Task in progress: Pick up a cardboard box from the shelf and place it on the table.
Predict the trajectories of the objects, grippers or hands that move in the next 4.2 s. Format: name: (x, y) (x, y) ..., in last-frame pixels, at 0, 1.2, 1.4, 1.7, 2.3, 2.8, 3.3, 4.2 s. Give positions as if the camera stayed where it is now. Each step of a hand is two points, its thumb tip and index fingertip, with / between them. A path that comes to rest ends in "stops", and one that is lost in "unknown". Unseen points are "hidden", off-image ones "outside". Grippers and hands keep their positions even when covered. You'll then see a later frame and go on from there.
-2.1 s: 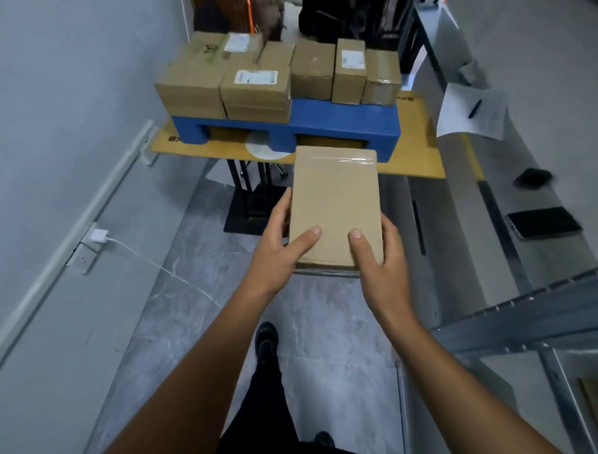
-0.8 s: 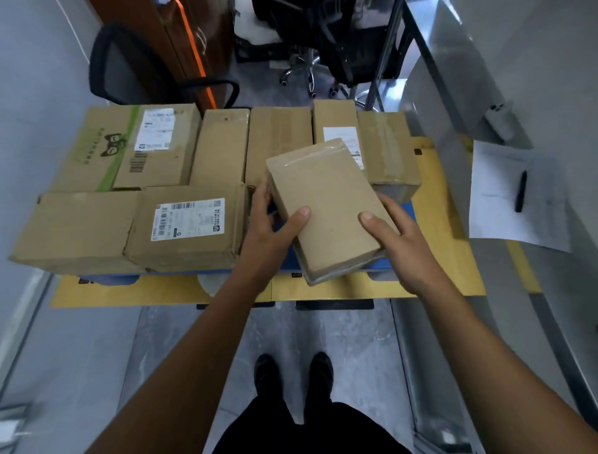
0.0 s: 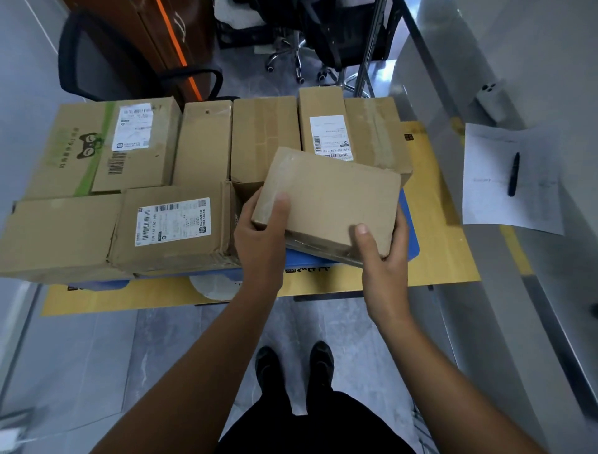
plain flat cardboard box: (329, 204) (297, 217) (291, 217) stops
left hand: (283, 196)/(269, 189) (261, 223)/(230, 198) (277, 228)/(260, 202) (383, 321)/(382, 276) unknown
right hand: (360, 229)/(390, 200) (335, 216)/(346, 205) (347, 251)/(368, 234) (426, 384)/(462, 360) unknown

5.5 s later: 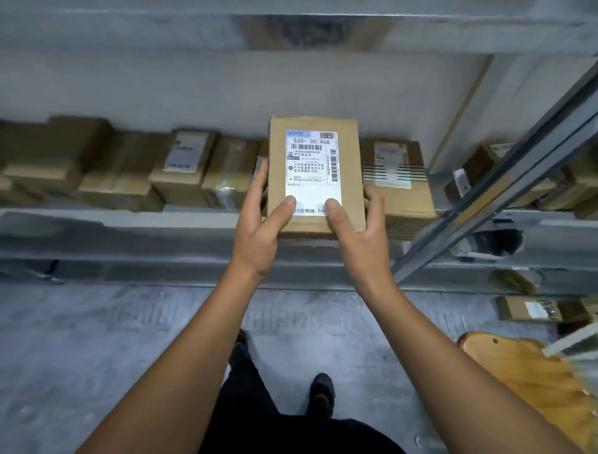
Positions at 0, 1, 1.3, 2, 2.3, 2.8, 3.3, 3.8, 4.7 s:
cardboard box with large white label: (315, 175) outside outside outside outside outside outside outside outside
left hand: (293, 198)/(267, 164) outside outside outside outside outside outside outside outside
right hand: (328, 201)/(353, 181) outside outside outside outside outside outside outside outside

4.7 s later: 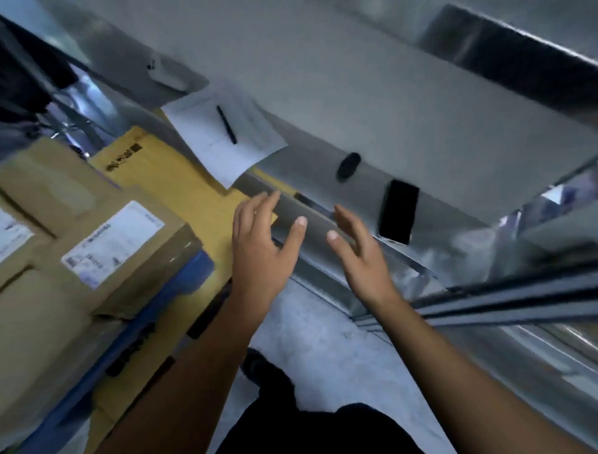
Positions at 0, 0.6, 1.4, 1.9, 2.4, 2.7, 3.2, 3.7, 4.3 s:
left hand: (301, 218)/(280, 194) outside outside/(591, 289) outside outside outside outside unknown
right hand: (327, 232)/(333, 206) outside outside outside outside outside outside unknown

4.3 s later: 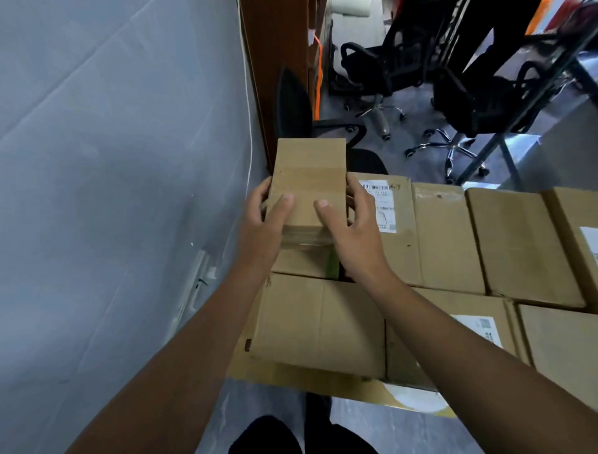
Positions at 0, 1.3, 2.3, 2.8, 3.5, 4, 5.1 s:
left hand: (289, 193)/(275, 177) (392, 244)/(378, 212) unknown
right hand: (321, 200)/(342, 171) (452, 280)/(479, 258) unknown

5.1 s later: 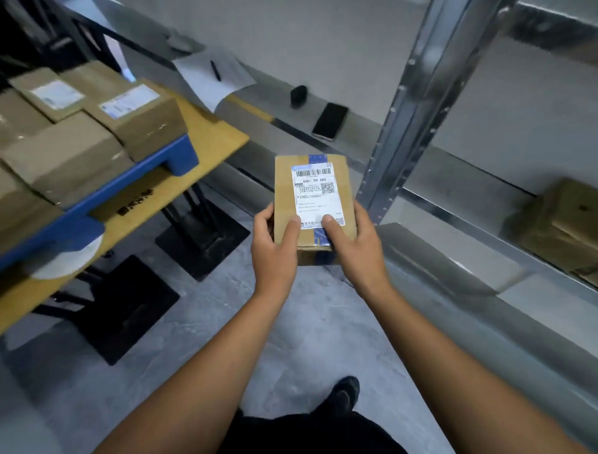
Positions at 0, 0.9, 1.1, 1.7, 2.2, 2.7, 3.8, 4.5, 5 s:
cardboard box with blue tape and label: (314, 203) outside outside outside outside outside stops
left hand: (295, 219)/(281, 205) outside outside outside outside outside (403, 194)/(406, 183) (562, 217)/(562, 204) (576, 231)/(561, 217)
right hand: (324, 217)/(338, 196) outside outside outside outside outside (444, 225)/(469, 228) outside outside

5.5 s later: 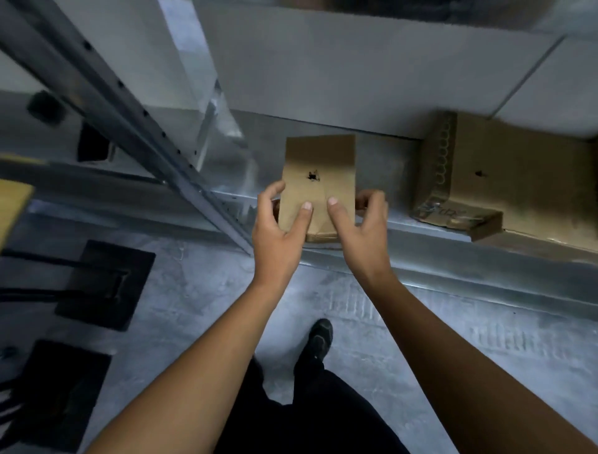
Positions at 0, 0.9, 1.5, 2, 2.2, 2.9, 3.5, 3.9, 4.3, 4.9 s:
small cardboard box with a hole: (318, 185) outside outside outside outside outside outside hidden hidden hidden
left hand: (308, 204)/(287, 184) outside outside outside outside outside outside outside outside/(11, 281) (351, 289)/(358, 238)
right hand: (332, 201)/(348, 201) outside outside outside outside outside outside outside (42, 363)/(110, 316) (394, 327)/(444, 308)

